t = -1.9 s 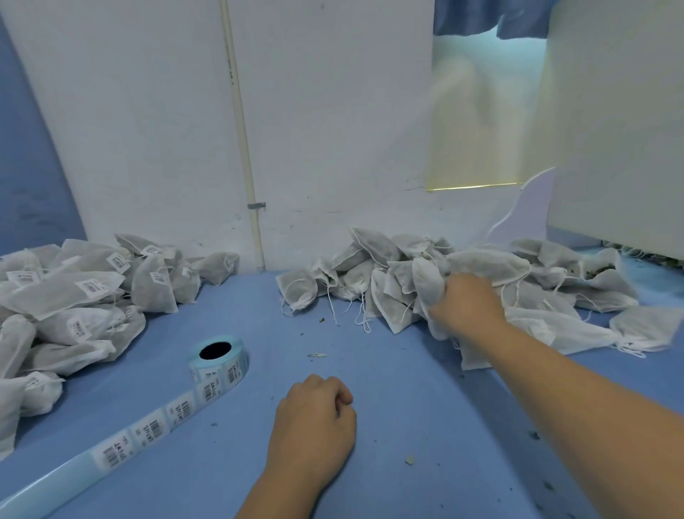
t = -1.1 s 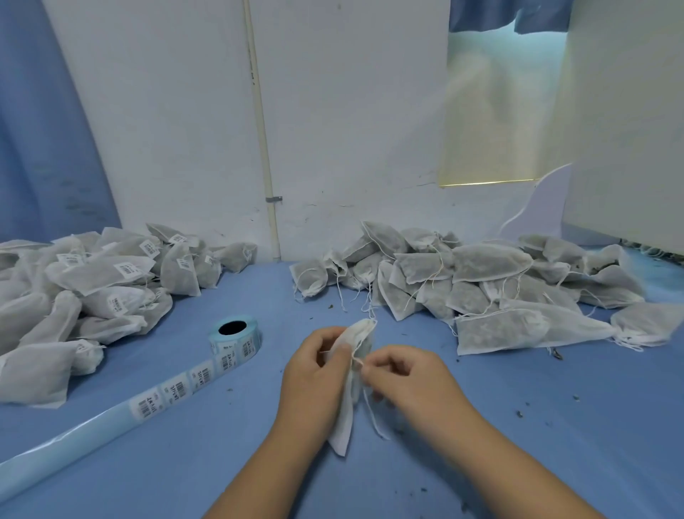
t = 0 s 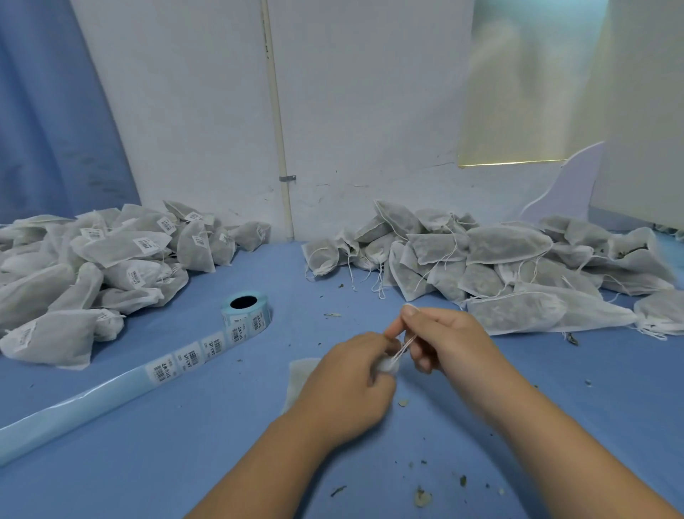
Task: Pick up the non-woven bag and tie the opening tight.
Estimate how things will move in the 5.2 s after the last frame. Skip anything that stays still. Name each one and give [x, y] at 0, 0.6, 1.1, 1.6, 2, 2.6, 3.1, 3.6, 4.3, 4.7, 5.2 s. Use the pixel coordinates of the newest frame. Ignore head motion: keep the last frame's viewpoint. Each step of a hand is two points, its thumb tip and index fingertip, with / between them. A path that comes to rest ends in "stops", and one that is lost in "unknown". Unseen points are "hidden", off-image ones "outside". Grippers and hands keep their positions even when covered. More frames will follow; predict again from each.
white non-woven drawstring bag: [321, 380] [308, 375] [355, 393] [324, 427] [340, 419] [342, 437] [336, 443] [331, 441] [330, 428] [331, 433] [334, 433]
left hand: [385, 369]/[404, 357] [404, 360]/[413, 380] [381, 310]/[399, 314] [383, 331]/[393, 342] [386, 344]/[384, 350] [378, 336]/[374, 347] [383, 355]/[378, 367] [380, 351]/[380, 363] [380, 338]/[375, 355] [387, 343]/[373, 363] [392, 339]/[384, 358]
right hand: [399, 304]/[385, 335] [440, 291]/[432, 319] [395, 328]/[399, 361] [399, 330]/[422, 368] [406, 328]/[411, 362] [378, 337]/[385, 347] [384, 358]/[383, 365] [392, 365]/[390, 371] [386, 340]/[382, 331] [387, 353]/[381, 361] [385, 350]/[384, 362]

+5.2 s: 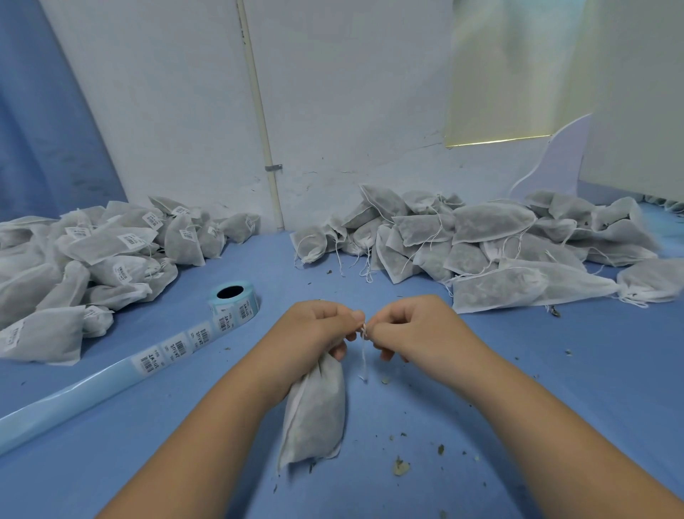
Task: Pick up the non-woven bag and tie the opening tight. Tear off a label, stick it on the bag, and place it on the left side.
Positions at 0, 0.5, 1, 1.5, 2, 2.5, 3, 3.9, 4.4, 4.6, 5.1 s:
white non-woven drawstring bag: [314, 411] [329, 408] [328, 407] [322, 406] [310, 399] [308, 399] [334, 363] [268, 377] [113, 357] [77, 364] [73, 370]
left hand: [369, 318]/[362, 337] [366, 313]/[360, 332] [366, 310]/[366, 331] [364, 312]/[364, 329] [355, 312]/[348, 328] [364, 318]/[355, 334] [354, 348]/[348, 337] [275, 328]/[285, 341] [119, 327]/[125, 330] [77, 344]/[96, 339] [80, 359]/[106, 353]
right hand: [363, 329]/[363, 341] [367, 321]/[372, 328] [365, 318]/[364, 333] [384, 294]/[390, 301] [400, 308]/[406, 315] [401, 293]/[432, 311] [422, 259]/[436, 270] [284, 394]/[262, 369] [181, 464]/[163, 414] [166, 377]/[160, 339] [131, 362]/[136, 354]

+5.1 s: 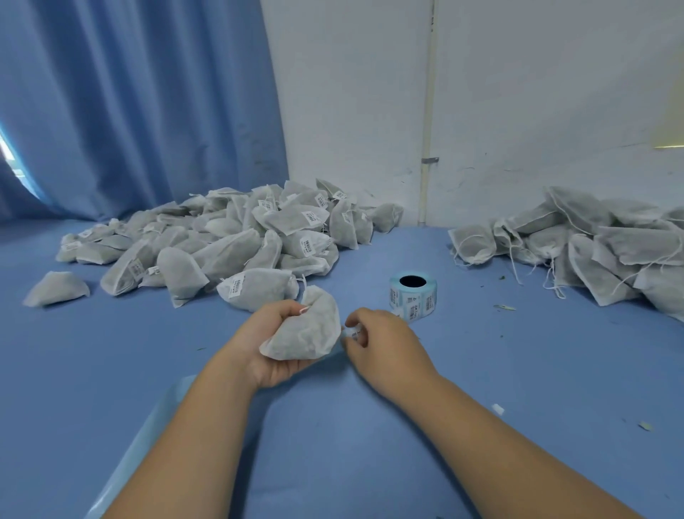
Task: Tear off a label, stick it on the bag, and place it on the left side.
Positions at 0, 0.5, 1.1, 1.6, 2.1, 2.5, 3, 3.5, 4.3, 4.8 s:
white non-woven drawstring bag: [306, 329] [314, 340] [316, 344] [316, 344] [315, 344] [311, 340] [365, 358] [530, 410] [499, 367] [513, 349]
white barcode label: [349, 332] [358, 339] [357, 344] [362, 339] [368, 335] [372, 332] [484, 365] [579, 317] [564, 347] [539, 366]
left hand: [313, 320]/[328, 319] [317, 324]/[331, 326] [320, 324]/[333, 331] [318, 325]/[332, 329] [312, 326]/[325, 329] [305, 325]/[318, 327] [370, 329]/[378, 333] [546, 381]/[537, 373] [506, 362]/[503, 352] [526, 368]/[520, 359]
right hand: [345, 332]/[344, 325] [348, 335]/[353, 335] [346, 339]/[354, 339] [349, 340]/[351, 342] [350, 344]/[353, 322] [368, 354]/[368, 316] [505, 392]/[475, 338] [584, 337]/[566, 314] [564, 366]/[568, 311] [530, 375]/[526, 332]

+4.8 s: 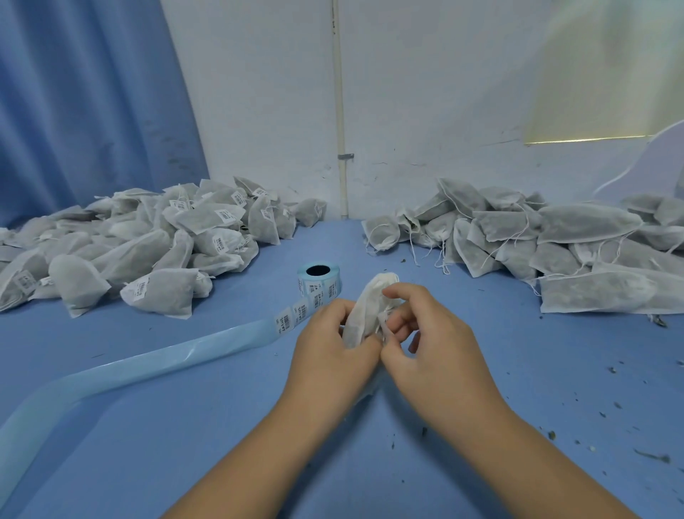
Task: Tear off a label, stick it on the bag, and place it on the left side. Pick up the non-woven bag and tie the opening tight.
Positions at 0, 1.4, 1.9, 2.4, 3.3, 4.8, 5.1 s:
white non-woven drawstring bag: [370, 316] [380, 352] [380, 367] [362, 330] [237, 183] stops
white barcode label: [386, 326] [394, 316] [389, 326] [326, 300] hidden hidden hidden
left hand: [382, 330]/[376, 324] [387, 319]/[394, 320] [381, 326]/[395, 325] [321, 297]/[333, 299] [253, 277]/[263, 274] [381, 282]/[393, 275] [384, 284]/[396, 279]
right hand: [382, 336]/[372, 299] [381, 319]/[389, 313] [398, 300]/[389, 336] [329, 331]/[327, 333] [283, 235]/[259, 232] [411, 267]/[407, 249] [412, 249]/[400, 229]

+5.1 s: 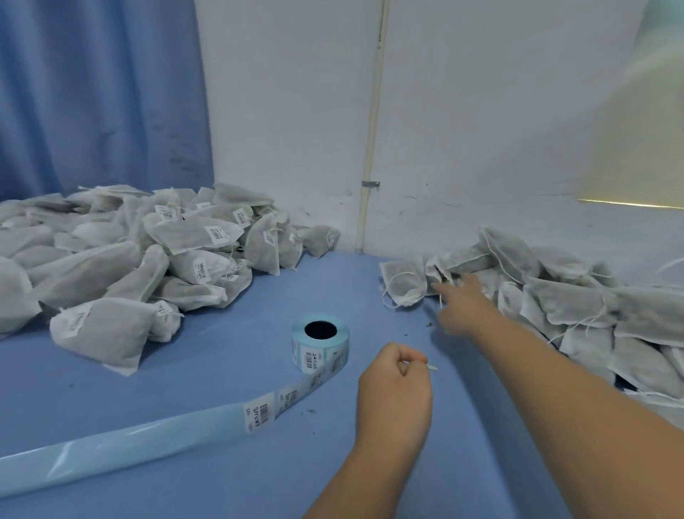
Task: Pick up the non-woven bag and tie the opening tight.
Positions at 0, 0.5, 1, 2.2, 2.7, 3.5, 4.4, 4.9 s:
white non-woven drawstring bag: [437, 272] [438, 270] [459, 337] [562, 482] [568, 479] outside outside outside
left hand: [409, 368]/[429, 366] [411, 370]/[431, 367] [410, 351]/[414, 343] [504, 447]/[540, 387] [552, 477]/[536, 425] outside [590, 468]/[615, 483] [530, 454]/[576, 512]
right hand: [442, 312]/[428, 283] [439, 305]/[439, 289] [495, 323]/[485, 301] [589, 464]/outside outside outside [538, 474]/outside [583, 494]/outside

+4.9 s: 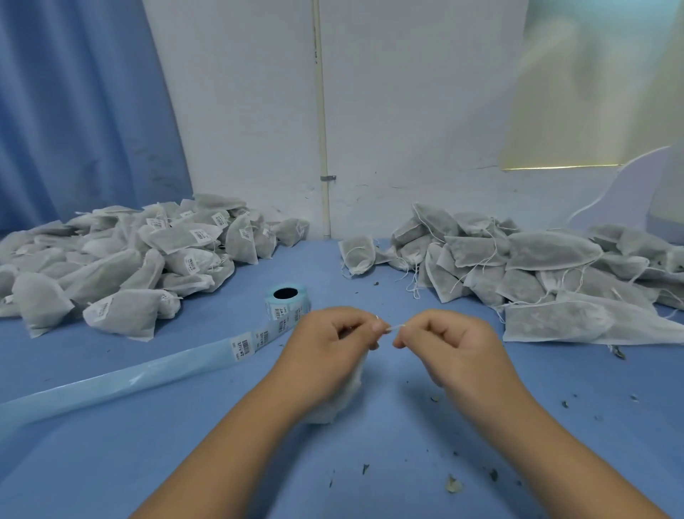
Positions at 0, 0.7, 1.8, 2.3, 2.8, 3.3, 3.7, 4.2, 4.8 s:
white non-woven drawstring bag: [338, 398] [344, 442] [338, 449] [336, 449] [340, 438] [340, 449] [343, 444] [341, 431] [339, 433]
left hand: [382, 322]/[394, 339] [382, 333]/[375, 347] [388, 354]/[385, 373] [399, 360]/[397, 370] [396, 341]/[396, 358] [398, 354]/[387, 374] [398, 346]/[394, 362] [394, 331]/[390, 356] [394, 328]/[386, 353]
right hand: [398, 330]/[399, 353] [389, 344]/[392, 367] [388, 361]/[391, 374] [407, 372]/[401, 380] [387, 353]/[390, 358] [384, 370]/[404, 384] [390, 352]/[396, 365] [397, 354]/[401, 367] [398, 347]/[409, 358]

